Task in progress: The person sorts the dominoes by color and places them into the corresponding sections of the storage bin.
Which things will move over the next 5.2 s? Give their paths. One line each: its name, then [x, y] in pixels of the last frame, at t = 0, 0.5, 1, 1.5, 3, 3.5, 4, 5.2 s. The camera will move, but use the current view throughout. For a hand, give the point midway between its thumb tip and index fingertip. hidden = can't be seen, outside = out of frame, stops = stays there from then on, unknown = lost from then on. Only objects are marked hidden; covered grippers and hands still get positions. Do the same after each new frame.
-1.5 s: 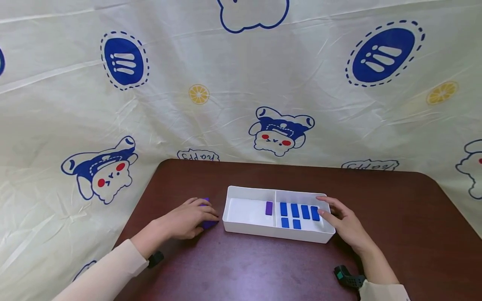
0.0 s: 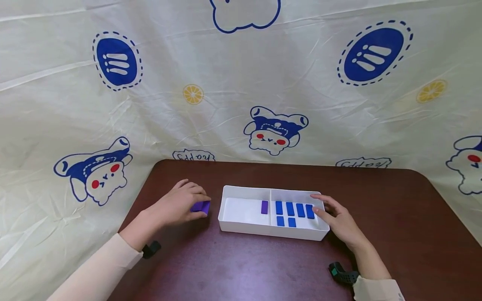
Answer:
purple domino: [206, 207] [215, 199] [224, 199] [235, 199] [252, 205] [254, 207] stops
left hand: [217, 207] [226, 200] [234, 199] [245, 199] [263, 205] stops

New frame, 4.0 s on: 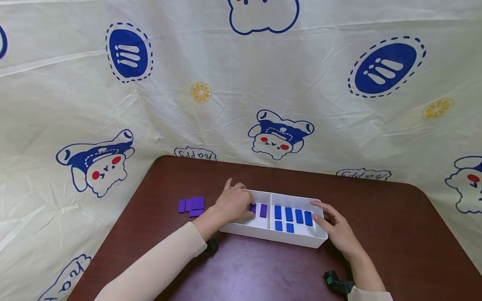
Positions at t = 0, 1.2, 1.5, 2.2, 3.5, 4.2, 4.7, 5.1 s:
left hand: [263, 209] [264, 210] [264, 211] [265, 211] [247, 191] [223, 188] [212, 198] [209, 205]

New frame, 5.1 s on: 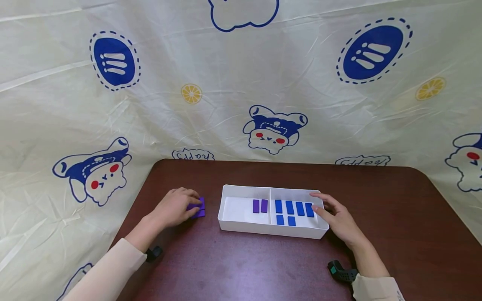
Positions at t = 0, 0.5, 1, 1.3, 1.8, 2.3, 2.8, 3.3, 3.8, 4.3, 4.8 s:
purple domino: [200, 203] [201, 202] [204, 201] [204, 200] [204, 199] [204, 196] [206, 193] [210, 191] [220, 191] [232, 193] [241, 199]
left hand: [210, 205] [211, 205] [215, 198] [216, 199] [215, 197] [215, 194] [217, 192] [222, 190] [231, 191] [242, 194] [251, 200]

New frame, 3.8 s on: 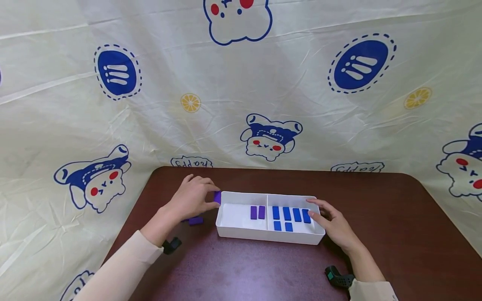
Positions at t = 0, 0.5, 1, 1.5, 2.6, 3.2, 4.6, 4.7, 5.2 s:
purple domino: [218, 197] [229, 200] [239, 206] [242, 208] [246, 212] stops
left hand: [228, 198] [239, 200] [248, 206] [251, 208] [257, 211] [256, 211] [252, 203] [251, 203] [237, 201]

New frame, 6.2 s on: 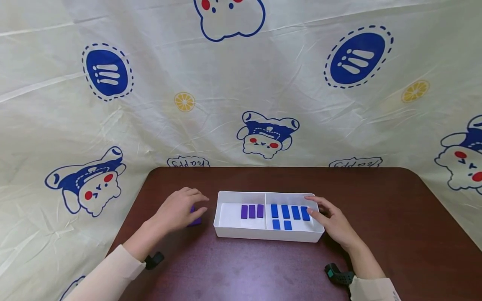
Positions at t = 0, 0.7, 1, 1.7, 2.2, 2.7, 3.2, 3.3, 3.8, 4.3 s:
left hand: [217, 204] [208, 217] [207, 219] [211, 218] [215, 215] [213, 217] [209, 221] [209, 221] [210, 220] [212, 215]

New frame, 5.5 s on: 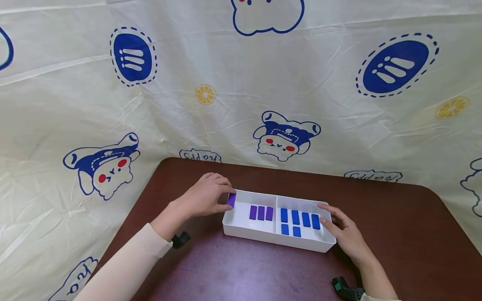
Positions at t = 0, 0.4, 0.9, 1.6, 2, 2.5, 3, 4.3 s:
purple domino: [231, 200] [239, 204] [242, 207] [244, 209] stops
left hand: [242, 200] [249, 204] [253, 207] [254, 208] [256, 210] [256, 211] [255, 210] [218, 195]

